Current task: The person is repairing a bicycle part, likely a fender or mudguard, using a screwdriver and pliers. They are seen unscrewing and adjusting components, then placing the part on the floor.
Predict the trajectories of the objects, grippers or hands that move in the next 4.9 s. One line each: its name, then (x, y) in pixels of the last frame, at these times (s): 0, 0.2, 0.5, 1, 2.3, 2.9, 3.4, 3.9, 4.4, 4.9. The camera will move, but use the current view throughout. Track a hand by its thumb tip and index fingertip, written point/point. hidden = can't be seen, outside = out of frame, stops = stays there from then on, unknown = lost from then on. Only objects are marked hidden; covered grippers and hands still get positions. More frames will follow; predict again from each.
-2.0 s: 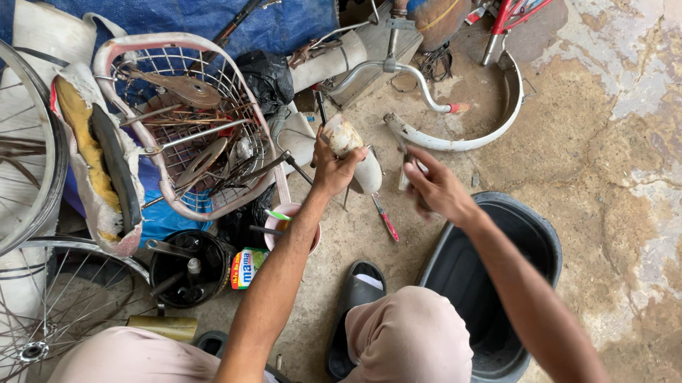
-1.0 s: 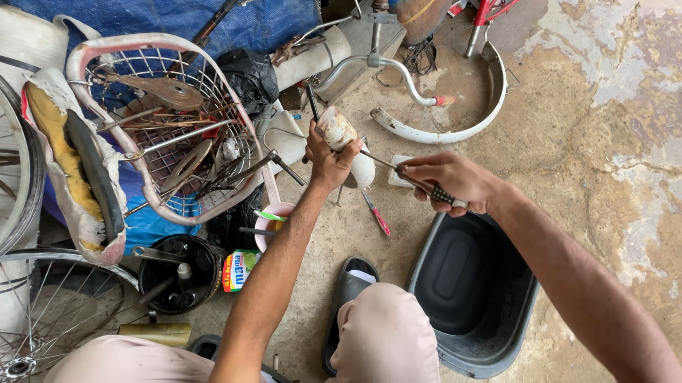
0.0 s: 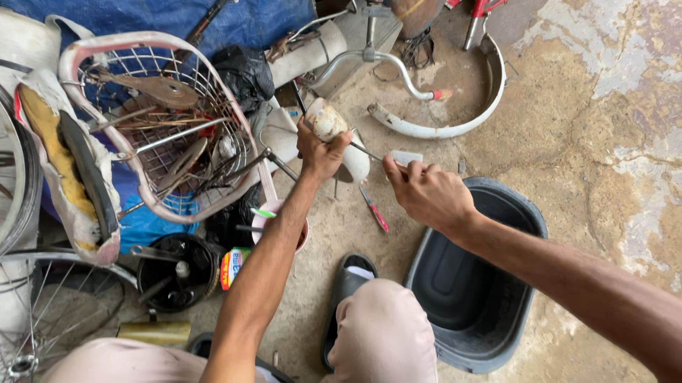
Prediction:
screwdriver with checkered grip: (394, 167) (393, 170) (399, 168) (400, 168) (406, 176) (397, 165) (392, 170) (396, 174) (396, 171) (398, 168)
black Y-shaped socket wrench: (306, 118) (306, 123) (312, 122) (315, 122) (318, 129) (313, 127) stops
left hand: (347, 138)/(315, 119) (347, 138)/(314, 120) (355, 139)/(314, 120) (358, 140)/(332, 126) (363, 148)/(347, 141) (354, 139)/(338, 132) (351, 140)/(341, 138) (354, 145)/(344, 144) (351, 146)/(342, 140) (356, 142)/(346, 143)
right hand: (400, 183)/(386, 155) (403, 173)/(397, 160) (406, 174)/(400, 168) (416, 180)/(405, 161) (414, 183)/(416, 184) (404, 165)/(404, 161) (409, 184)/(406, 164) (402, 182)/(394, 177) (409, 177)/(407, 155) (411, 182)/(406, 161)

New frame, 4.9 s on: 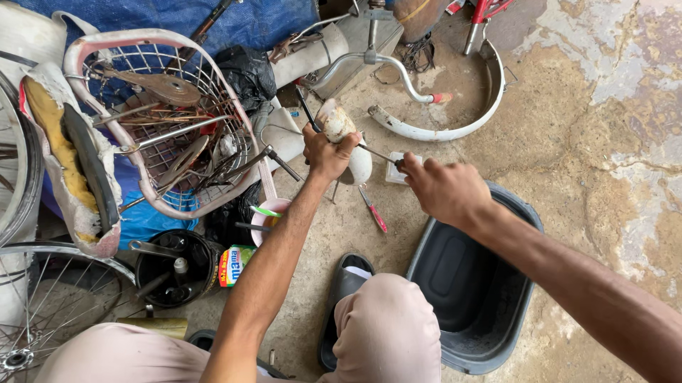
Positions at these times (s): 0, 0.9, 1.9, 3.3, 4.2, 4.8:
rusty white fender with wire stay: (346, 141) (373, 156) (373, 179) (397, 201) (403, 201) (385, 192)
screwdriver with checkered grip: (401, 164) (420, 150) (408, 148) (453, 167) (451, 166) (437, 143)
black Y-shaped socket wrench: (313, 124) (336, 141) (314, 148) (375, 202) (371, 204) (357, 177)
left hand: (359, 138)/(350, 140) (386, 152)/(363, 142) (305, 138)/(317, 142) (400, 198)/(384, 203) (403, 205)/(384, 204) (387, 170)/(366, 160)
right hand: (413, 177)/(409, 157) (398, 166)/(403, 160) (391, 175)/(400, 157) (458, 189)/(437, 178) (457, 186)/(439, 174) (426, 177)/(410, 163)

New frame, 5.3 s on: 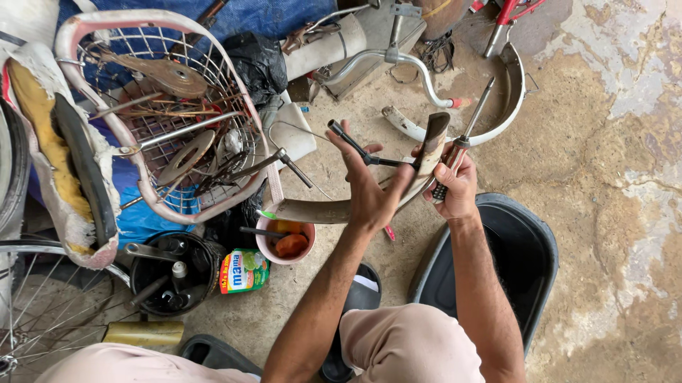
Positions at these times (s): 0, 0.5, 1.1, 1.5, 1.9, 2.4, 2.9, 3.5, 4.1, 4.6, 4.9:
rusty white fender with wire stay: (405, 191) (410, 175) (411, 146) (381, 159) (374, 155) (372, 150) (371, 148) (374, 150) stops
screwdriver with checkered grip: (461, 144) (461, 135) (458, 117) (422, 141) (440, 146) (431, 183) (431, 182) (432, 182) (433, 177) (429, 182) (431, 177)
black Y-shaped socket wrench: (368, 159) (367, 143) (376, 122) (357, 141) (349, 133) (343, 125) stops
left hand: (406, 171)/(331, 134) (429, 166)/(417, 150) (410, 150)/(412, 139) (386, 167)/(385, 156) (374, 157)/(374, 154) (371, 144)/(369, 143) stops
right hand: (441, 167)/(433, 152) (435, 154)/(432, 144) (423, 143)/(429, 128) (397, 155)/(398, 148) (434, 155)/(424, 152) (446, 184)/(430, 180) (446, 183)/(431, 183) (448, 185)/(430, 184) (439, 199)/(438, 169) (433, 192)/(425, 181) (441, 196)/(433, 165)

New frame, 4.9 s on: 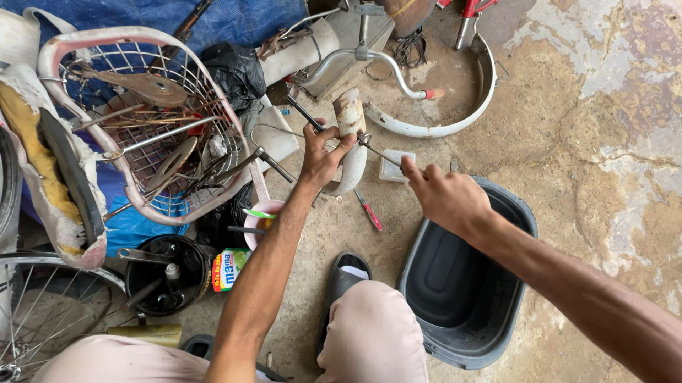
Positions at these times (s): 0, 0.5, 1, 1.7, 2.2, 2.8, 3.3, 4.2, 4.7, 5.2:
rusty white fender with wire stay: (354, 145) (361, 150) (357, 150) (349, 151) (350, 148) (346, 155) (342, 157) (347, 159) (347, 164) (351, 163)
screwdriver with checkered grip: (405, 168) (412, 178) (406, 176) (402, 179) (403, 173) (397, 187) (397, 188) (407, 179) (411, 179) (418, 175)
black Y-shaped socket wrench: (319, 127) (328, 132) (322, 133) (316, 134) (312, 133) (310, 141) (306, 146) (309, 151) (314, 144) (319, 139)
left hand: (349, 140)/(349, 144) (358, 147)/(355, 150) (354, 145)/(353, 147) (345, 147)/(345, 149) (349, 147)/(347, 147) (341, 155)/(342, 156) (341, 157)/(343, 153) (340, 168)/(340, 161) (350, 173)/(346, 162) (355, 173)/(354, 161)
right hand: (416, 185)/(405, 156) (418, 182)/(405, 169) (414, 193)/(400, 167) (413, 183)/(400, 176) (421, 189)/(402, 164) (404, 189)/(390, 188) (403, 198)/(397, 181) (414, 189)/(406, 173) (419, 188)/(412, 177) (426, 184)/(417, 169)

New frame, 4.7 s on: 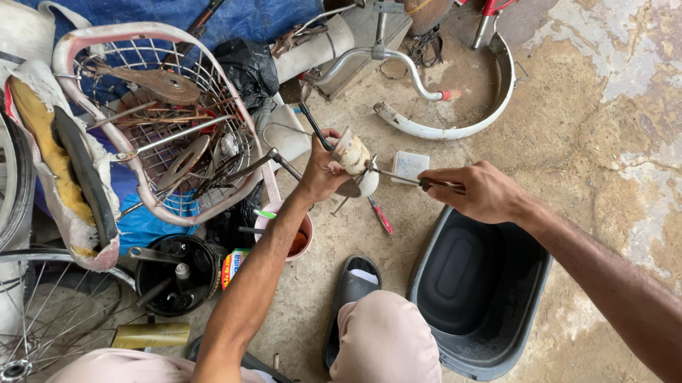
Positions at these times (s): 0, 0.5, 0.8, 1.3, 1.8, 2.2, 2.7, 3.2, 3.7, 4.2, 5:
rusty white fender with wire stay: (359, 166) (363, 165) (364, 164) (361, 163) (357, 164) (356, 161) (350, 158) (348, 161) (345, 168) (347, 169) (354, 163)
black Y-shaped socket wrench: (326, 145) (331, 140) (330, 138) (329, 141) (320, 141) (313, 140) (309, 140) (306, 141) (303, 147) (304, 148) (310, 147)
left hand: (362, 175)/(358, 164) (367, 175)/(366, 162) (360, 172)/(354, 158) (364, 173)/(347, 157) (355, 168)/(344, 157) (354, 166)/(345, 158) (347, 162)/(333, 160) (344, 166)/(334, 159) (342, 168)/(331, 157) (345, 173)/(333, 163) (353, 168)/(342, 155)

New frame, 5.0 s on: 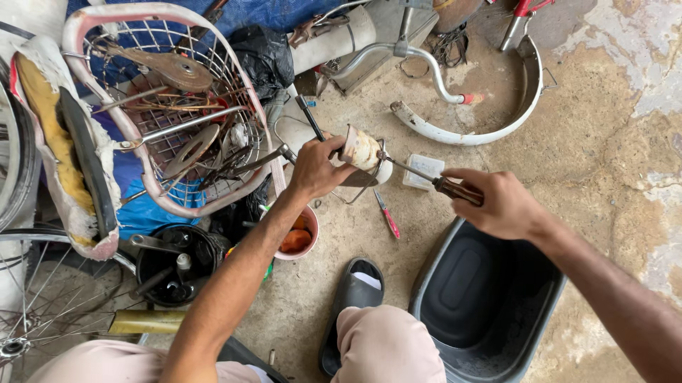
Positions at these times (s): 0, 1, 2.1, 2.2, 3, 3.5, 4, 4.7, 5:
rusty white fender with wire stay: (367, 160) (357, 164) (352, 147) (357, 154) (372, 177) (383, 158) (376, 166) (375, 157) (372, 166)
screwdriver with checkered grip: (440, 184) (433, 184) (403, 176) (393, 168) (408, 141) (414, 151) (408, 152) (414, 144) (410, 144)
black Y-shaped socket wrench: (322, 138) (311, 143) (307, 144) (315, 143) (325, 160) (342, 170) (337, 180) (361, 181) (344, 171)
left hand: (365, 165)/(355, 149) (354, 169)/(346, 157) (348, 157)/(346, 150) (352, 162)/(349, 154) (358, 161)/(352, 145) (368, 171)/(372, 147) (362, 175)/(359, 155) (384, 190)/(395, 170) (364, 168)/(345, 133)
right hand: (454, 200)/(446, 174) (442, 199)/(438, 184) (379, 192)/(391, 152) (365, 189)/(384, 139) (385, 153)/(394, 152) (395, 152)/(393, 157) (389, 155)/(385, 147) (396, 141)/(395, 141) (392, 142)/(395, 122)

